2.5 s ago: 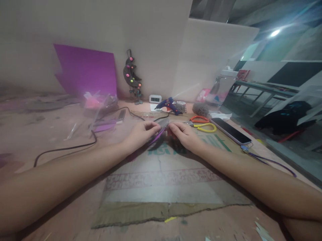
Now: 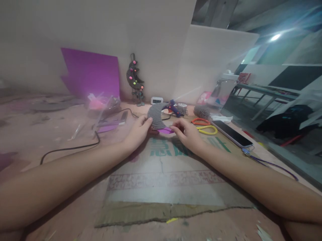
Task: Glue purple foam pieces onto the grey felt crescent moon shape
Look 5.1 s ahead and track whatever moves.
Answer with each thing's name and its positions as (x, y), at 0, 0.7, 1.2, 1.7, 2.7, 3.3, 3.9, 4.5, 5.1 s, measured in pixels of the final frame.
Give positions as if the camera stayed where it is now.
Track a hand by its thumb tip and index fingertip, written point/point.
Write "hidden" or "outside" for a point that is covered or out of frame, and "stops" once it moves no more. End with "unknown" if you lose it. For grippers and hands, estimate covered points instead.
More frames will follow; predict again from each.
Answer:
grey yarn skein: (202, 112) (202, 112) (202, 112) (202, 112) (202, 112) (202, 112) (197, 108) (190, 106) (202, 111)
left hand: (154, 119)/(153, 124) (153, 119)/(153, 120) (153, 119)/(153, 120) (152, 118)/(151, 120) (158, 120)/(155, 122) stops
right hand: (172, 128)/(173, 129) (170, 136)/(166, 133) (183, 118)/(181, 111) (197, 113)/(195, 111) unknown

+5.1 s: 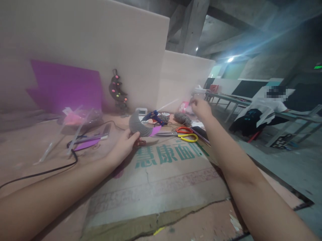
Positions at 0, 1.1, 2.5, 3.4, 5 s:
grey yarn-wrapped purple crescent: (139, 127) (140, 127) (142, 132) (136, 126) (128, 116)
blue hot glue gun: (153, 116) (153, 116) hidden (166, 140) (168, 142)
left hand: (143, 132)/(140, 134) (141, 131)/(140, 133) (141, 134)/(137, 138) (141, 131)/(140, 132) (126, 119)/(125, 120)
right hand: (192, 104)/(191, 104) (177, 119)/(179, 121) unknown

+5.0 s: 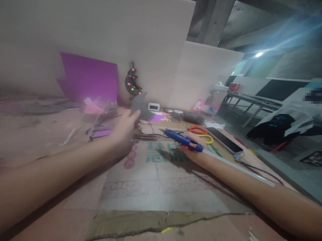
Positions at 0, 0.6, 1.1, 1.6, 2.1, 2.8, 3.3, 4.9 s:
grey yarn-wrapped purple crescent: (142, 109) (147, 120) (149, 122) stops
blue hot glue gun: (183, 140) (178, 139) (178, 140) (178, 140) (178, 139) (179, 138) (180, 136) (191, 117)
left hand: (140, 112)/(139, 113) (151, 125)/(147, 129) (152, 127)/(148, 129) (153, 128)/(149, 130) (152, 127)/(149, 130) stops
right hand: (177, 146)/(178, 141) (176, 143)/(179, 143) (175, 144)/(180, 145) (175, 144)/(180, 145) (175, 143)/(181, 145) (176, 141)/(180, 144) (177, 139)/(180, 140) (189, 121)/(186, 124)

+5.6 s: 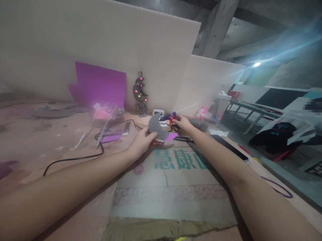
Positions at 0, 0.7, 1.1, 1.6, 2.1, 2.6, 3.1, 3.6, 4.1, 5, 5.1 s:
grey yarn-wrapped purple crescent: (157, 128) (155, 127) (157, 129) (164, 135) (162, 132) (162, 132) (165, 135) (166, 137) stops
blue hot glue gun: (186, 123) (172, 121) stops
left hand: (158, 134)/(156, 135) (161, 133)/(159, 136) (161, 135)/(158, 135) (162, 137)/(161, 126) (158, 135)/(159, 135) (158, 135)/(159, 135) (159, 137)/(162, 138) (170, 156)/(171, 143) (169, 153)/(169, 142) (165, 150)/(170, 146) (165, 150)/(170, 145)

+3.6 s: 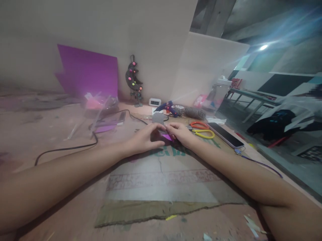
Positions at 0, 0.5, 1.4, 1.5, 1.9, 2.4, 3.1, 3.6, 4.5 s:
left hand: (164, 144)/(165, 131) (164, 140)/(164, 130) (159, 138)/(165, 133) (159, 138)/(165, 133) (159, 140)/(164, 132) (154, 124)/(159, 122) (151, 125)/(153, 122) (150, 124)/(153, 122) (154, 129)/(158, 119)

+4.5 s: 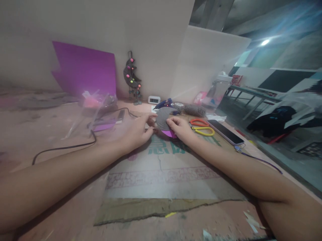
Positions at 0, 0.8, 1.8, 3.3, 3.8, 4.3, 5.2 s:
grey yarn-wrapped purple crescent: (163, 120) (162, 122) (161, 123) (162, 123) (155, 120) stops
left hand: (153, 127)/(157, 117) (158, 133)/(160, 126) (157, 134)/(161, 131) (155, 125)/(158, 118) (148, 120)/(150, 115) stops
right hand: (167, 120)/(169, 126) (165, 121)/(168, 128) (163, 123)/(169, 131) (164, 123)/(167, 129) (162, 125)/(161, 128) (160, 132)/(160, 131) (160, 131)/(160, 134)

